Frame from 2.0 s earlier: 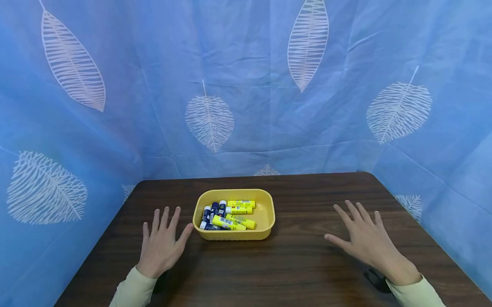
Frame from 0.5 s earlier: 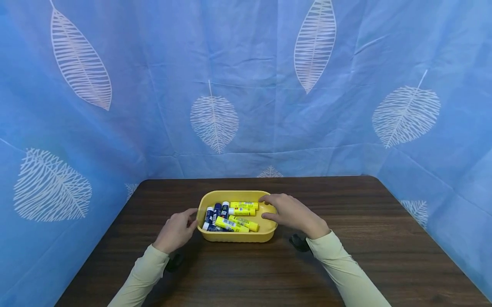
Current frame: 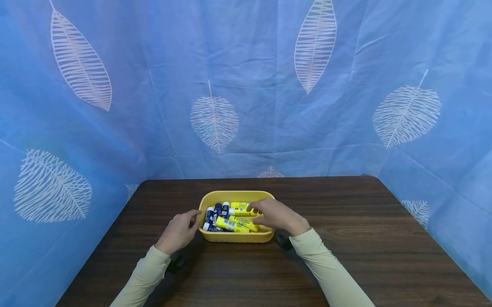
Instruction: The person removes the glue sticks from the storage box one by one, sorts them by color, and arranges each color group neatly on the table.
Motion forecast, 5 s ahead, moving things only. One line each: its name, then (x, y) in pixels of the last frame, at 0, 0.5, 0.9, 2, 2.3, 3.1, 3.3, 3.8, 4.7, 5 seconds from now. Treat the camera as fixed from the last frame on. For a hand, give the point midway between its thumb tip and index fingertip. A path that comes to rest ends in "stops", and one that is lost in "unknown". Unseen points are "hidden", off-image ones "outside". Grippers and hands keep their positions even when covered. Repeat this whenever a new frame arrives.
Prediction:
yellow glue stick: (244, 223) (243, 222) (244, 223) (245, 219) (249, 213) (267, 196) (271, 194) (282, 190) (289, 197) (290, 200)
right hand: (258, 218) (257, 223) (257, 225) (260, 219) (265, 212) (283, 196) (288, 194) (298, 191) (305, 197) (306, 199)

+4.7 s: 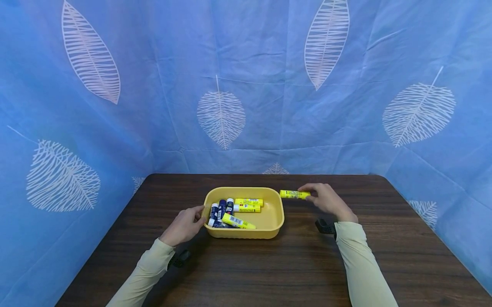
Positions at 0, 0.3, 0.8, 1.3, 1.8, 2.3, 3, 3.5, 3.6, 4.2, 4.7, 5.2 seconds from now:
yellow glue stick: (295, 194) (296, 197) (296, 201) (297, 203) stops
right hand: (311, 194) (312, 197) (312, 201) (312, 203) (312, 203) (312, 202) (310, 194) (286, 196) (282, 198) (260, 217) (256, 222) (255, 223)

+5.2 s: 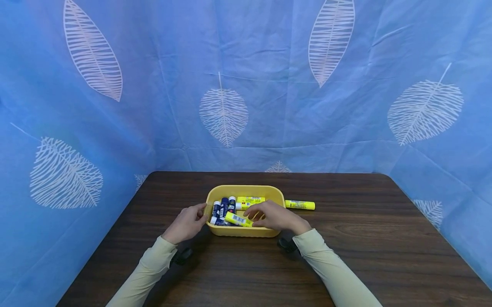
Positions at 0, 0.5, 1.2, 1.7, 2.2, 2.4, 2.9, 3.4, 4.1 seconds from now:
yellow glue stick: (241, 220) (241, 221) (243, 220) (244, 217) (254, 205) (259, 200) (275, 192) (291, 193) (305, 201)
right hand: (257, 221) (257, 223) (258, 220) (259, 216) (269, 204) (275, 200) (291, 194) (308, 194) (321, 201)

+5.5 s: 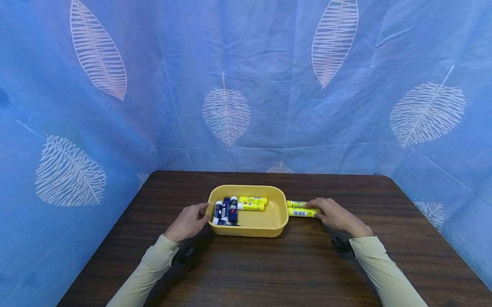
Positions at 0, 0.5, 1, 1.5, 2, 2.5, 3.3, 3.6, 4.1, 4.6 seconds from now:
yellow glue stick: (303, 212) (304, 215) (304, 215) (304, 213) (315, 212) stops
right hand: (317, 211) (317, 213) (318, 213) (319, 213) (319, 208) (300, 201) (259, 188) (252, 192) (253, 201) (255, 206)

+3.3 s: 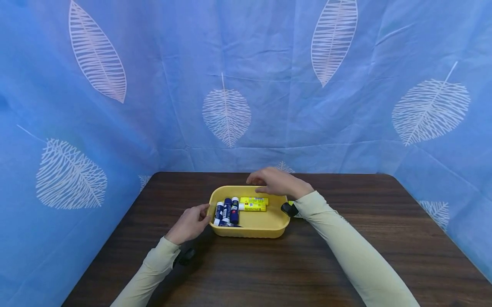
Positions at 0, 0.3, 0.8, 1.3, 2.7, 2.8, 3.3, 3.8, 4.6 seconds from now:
yellow glue stick with white end: (252, 207) (252, 207) (252, 207) (252, 207) (249, 207) (249, 206) (252, 202) (267, 202) (299, 209)
right hand: (260, 188) (253, 192) (254, 202) (256, 207) (254, 206) (254, 206) (259, 202) (275, 203) (308, 211)

